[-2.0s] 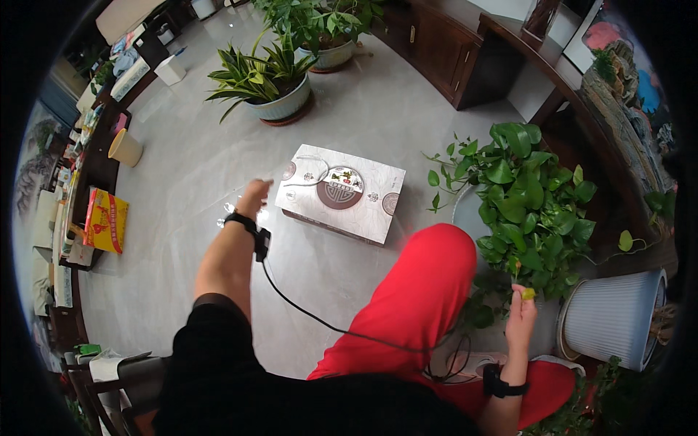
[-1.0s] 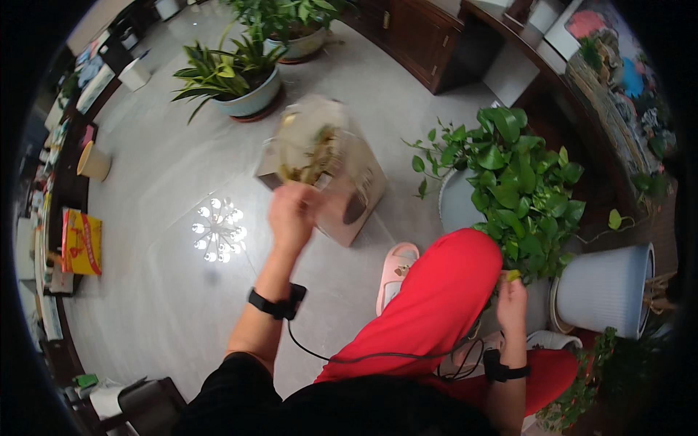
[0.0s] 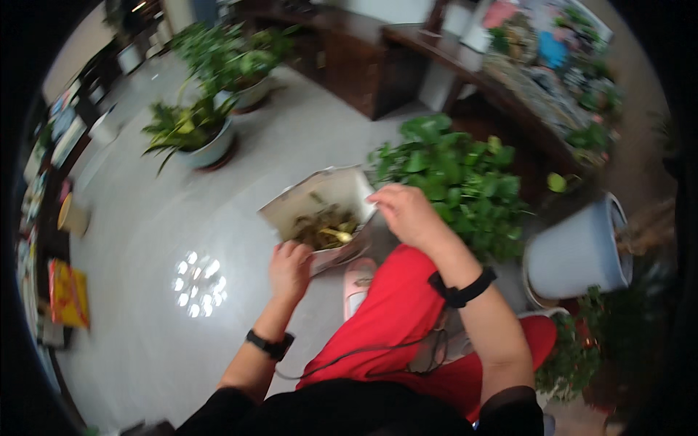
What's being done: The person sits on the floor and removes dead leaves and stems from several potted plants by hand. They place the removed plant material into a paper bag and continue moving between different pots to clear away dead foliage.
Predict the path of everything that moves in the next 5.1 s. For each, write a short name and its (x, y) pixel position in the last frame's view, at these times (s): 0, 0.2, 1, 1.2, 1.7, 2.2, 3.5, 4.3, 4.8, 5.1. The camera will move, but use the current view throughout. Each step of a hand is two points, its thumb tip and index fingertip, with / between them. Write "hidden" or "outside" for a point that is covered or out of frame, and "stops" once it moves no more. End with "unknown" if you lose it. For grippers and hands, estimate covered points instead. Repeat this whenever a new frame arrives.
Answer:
left hand: (309, 256)/(308, 255) (303, 254)/(298, 244) (472, 232)/(476, 206) (524, 245)/(527, 225) (516, 257)/(512, 244) (516, 258)/(508, 250) (517, 259)/(509, 248) (517, 260)/(508, 249) (517, 260)/(509, 248) (512, 255)/(503, 242)
right hand: (380, 209)/(371, 200) (440, 245)/(434, 240) (540, 244)/(537, 240) (536, 252)/(533, 249) (537, 243)/(540, 234) (549, 192)/(557, 178) (588, 175)/(586, 179) (586, 178)/(586, 185) (568, 188)/(571, 194) (535, 218)/(538, 215)

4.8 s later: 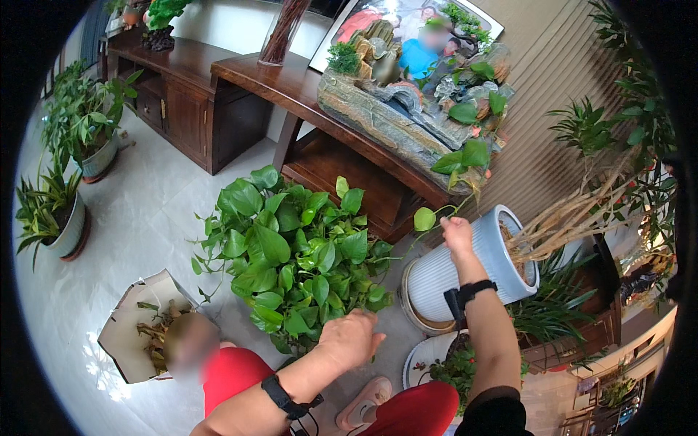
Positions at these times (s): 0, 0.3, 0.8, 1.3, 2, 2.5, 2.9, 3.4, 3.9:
left hand: (384, 338)/(373, 322) (376, 333)/(364, 317) (369, 329)/(364, 315) (353, 324)/(341, 307) (298, 404)/(283, 386) outside outside outside outside
right hand: (445, 220)/(450, 224) (402, 275)/(408, 266) (374, 350)/(379, 339) (365, 361)/(370, 356) (349, 435)/(357, 429) outside/(519, 435) outside/(517, 433) outside (542, 431)/(546, 430)

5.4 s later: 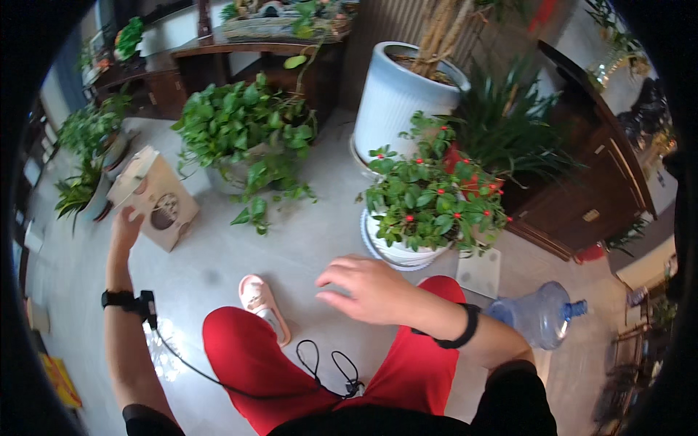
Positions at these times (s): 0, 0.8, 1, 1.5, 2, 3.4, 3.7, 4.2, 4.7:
paper gift bag with round emblem: (156, 197) (147, 197) (148, 198) (159, 202) (237, 212) (281, 223) stops
left hand: (134, 217)/(125, 209) (148, 187)/(141, 184) (139, 204)/(126, 190) (150, 212)/(148, 210) (190, 211)/(184, 208) (376, 274)/(363, 262) (389, 276)/(378, 268) (397, 270)/(387, 265) (399, 247)/(393, 247)
right hand: (324, 294)/(324, 284) (314, 286)/(313, 276) (315, 273)/(315, 266) (335, 272)/(335, 264) (371, 285)/(373, 276) (397, 226)/(404, 231) (398, 224)/(403, 228) (412, 224)/(411, 226) (420, 214)/(420, 218)

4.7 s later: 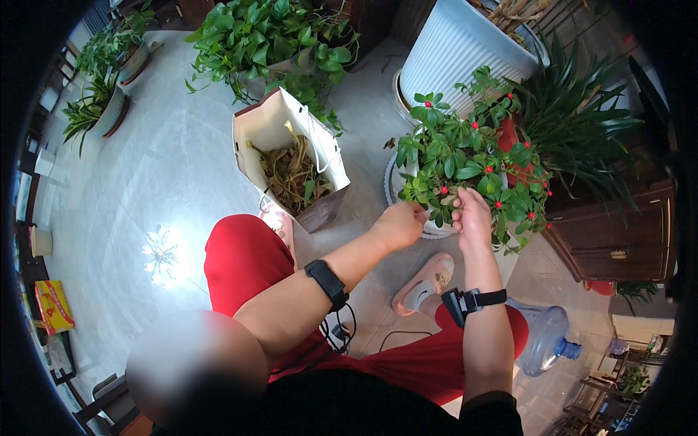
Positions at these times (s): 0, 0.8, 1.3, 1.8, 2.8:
left hand: (425, 217)/(418, 214) (396, 241)/(380, 227) (401, 231)/(396, 214) (416, 223)/(410, 205) (410, 242)/(392, 230)
right hand: (461, 186)/(459, 191) (405, 101)/(403, 98) (411, 140)/(411, 138) (398, 125)/(406, 133) (430, 145)/(428, 137)

